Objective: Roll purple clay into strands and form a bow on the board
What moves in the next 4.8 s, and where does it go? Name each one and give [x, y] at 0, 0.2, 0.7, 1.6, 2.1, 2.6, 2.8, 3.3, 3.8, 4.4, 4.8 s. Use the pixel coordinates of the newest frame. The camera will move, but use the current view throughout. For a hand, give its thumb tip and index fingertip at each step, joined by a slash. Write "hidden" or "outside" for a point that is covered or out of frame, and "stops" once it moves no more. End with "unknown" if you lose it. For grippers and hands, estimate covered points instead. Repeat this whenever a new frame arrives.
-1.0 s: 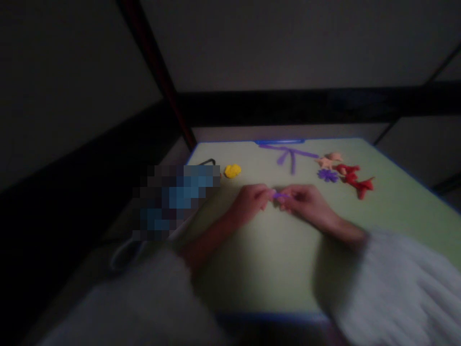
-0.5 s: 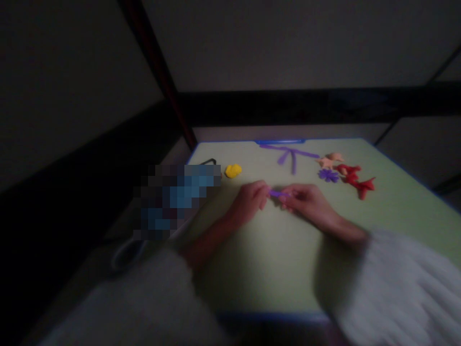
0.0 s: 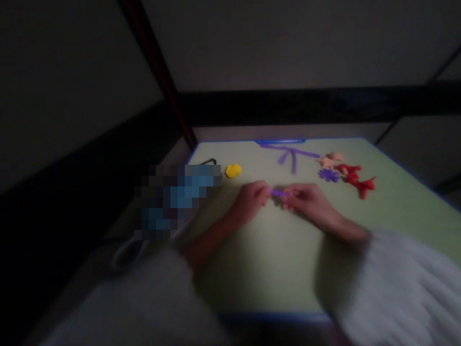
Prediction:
left hand: [269, 189]/[268, 201] [269, 188]/[268, 200] [278, 202]/[281, 195] [278, 199]/[279, 195] [274, 192]/[270, 207] [268, 184]/[267, 203] [275, 193]/[269, 208] [275, 193]/[267, 207] [276, 193]/[269, 205] [274, 190]/[272, 195] [275, 199]/[277, 196]

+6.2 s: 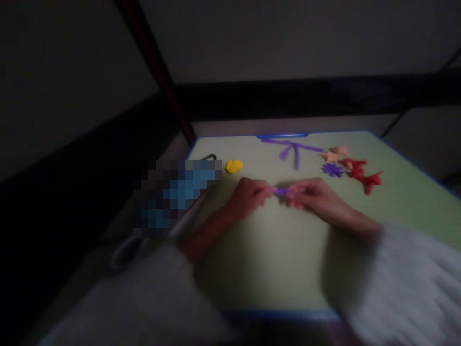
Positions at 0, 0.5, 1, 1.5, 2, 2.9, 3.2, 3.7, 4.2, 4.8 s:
left hand: [274, 189]/[270, 202] [277, 190]/[270, 202] [273, 183]/[270, 195] [275, 191]/[272, 199] [278, 195]/[282, 190] [274, 190]/[276, 185] [278, 194]/[282, 189] [279, 195]/[282, 192] [277, 192]/[278, 188] [280, 193]/[281, 190]
right hand: [284, 196]/[285, 200] [284, 197]/[283, 200] [284, 196]/[284, 200] [284, 198]/[283, 200] [284, 197]/[284, 201] [295, 191]/[293, 194] [292, 200]/[289, 199] [294, 204]/[291, 202] [296, 204]/[295, 202] [293, 205]/[296, 203]

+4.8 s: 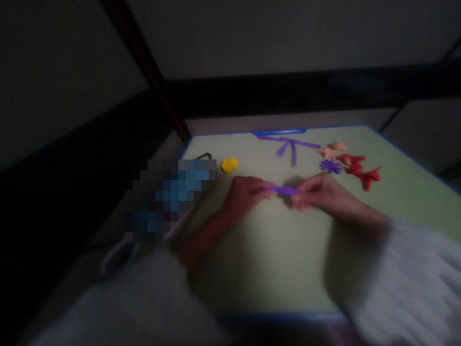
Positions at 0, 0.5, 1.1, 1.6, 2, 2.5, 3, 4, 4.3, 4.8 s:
left hand: [276, 192]/[278, 188] [271, 189]/[273, 183] [265, 187]/[267, 185] [273, 197]/[273, 184] [275, 199]/[278, 195] [274, 209]/[279, 188] [277, 218]/[285, 194] [276, 218]/[285, 190] [274, 217]/[282, 186] [270, 208]/[272, 178]
right hand: [290, 204]/[293, 202] [292, 198]/[289, 197] [294, 194]/[291, 196] [294, 198]/[290, 201] [292, 199]/[294, 204] [300, 212]/[287, 194] [298, 229]/[283, 200] [298, 233]/[283, 199] [306, 235]/[290, 196] [313, 241]/[294, 196]

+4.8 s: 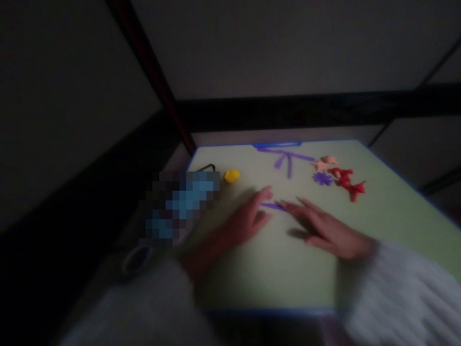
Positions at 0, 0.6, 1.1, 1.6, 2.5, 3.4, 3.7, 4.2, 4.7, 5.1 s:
short purple clay strand: [277, 207] [273, 205] [273, 206] [275, 206] [275, 206] [267, 205] [275, 206] [275, 207] [270, 206] [271, 205]
left hand: [268, 216]/[270, 188] [259, 206]/[260, 204] [260, 206]/[263, 205] [259, 205]/[262, 205] stops
right hand: [304, 246]/[288, 206] [294, 238]/[281, 204] [296, 237]/[283, 202] [301, 228]/[290, 194] [295, 230]/[283, 193] [280, 233]/[266, 200] [286, 227]/[276, 189] [287, 229]/[276, 192] [285, 230]/[271, 198] [284, 228]/[270, 205]

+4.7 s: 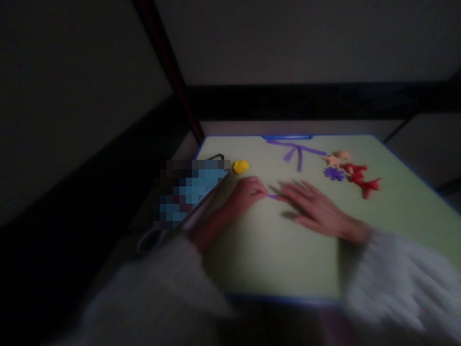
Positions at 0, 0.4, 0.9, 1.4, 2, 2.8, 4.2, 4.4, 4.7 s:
short purple clay strand: [278, 198] [279, 198] [280, 198] [274, 196] [282, 199] [282, 198] [281, 199] [283, 200] [295, 175]
left hand: [266, 194]/[268, 198] [266, 194]/[268, 198] [266, 194]/[268, 198] [267, 193]/[269, 198] [266, 194]/[268, 197] [265, 195]/[267, 196] [266, 196]/[266, 198] [266, 195]/[267, 197] [280, 176]/[279, 176]
right hand: [292, 222]/[280, 191] [292, 220]/[278, 197] [297, 218]/[284, 192] [287, 221]/[274, 194] [290, 223]/[279, 186] [295, 222]/[283, 186] [294, 198]/[295, 199] [294, 198]/[297, 201] [311, 172]/[313, 174]

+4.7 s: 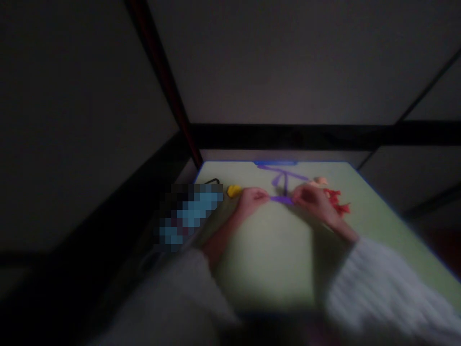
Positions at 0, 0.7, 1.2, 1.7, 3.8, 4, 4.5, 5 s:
short purple clay strand: [281, 199] [290, 166] [292, 168] [292, 170] [290, 169] [290, 171] [289, 170] [285, 170]
left hand: [269, 199]/[268, 199] [283, 165]/[281, 165] [283, 173]/[285, 173] [281, 173]/[284, 173] [280, 174]/[284, 174] [280, 174]/[284, 174] [279, 174]/[283, 174] [271, 169]/[276, 167]
right hand: [292, 198]/[296, 200] [296, 159]/[297, 158] [296, 162]/[298, 160] [297, 164]/[299, 162] unknown

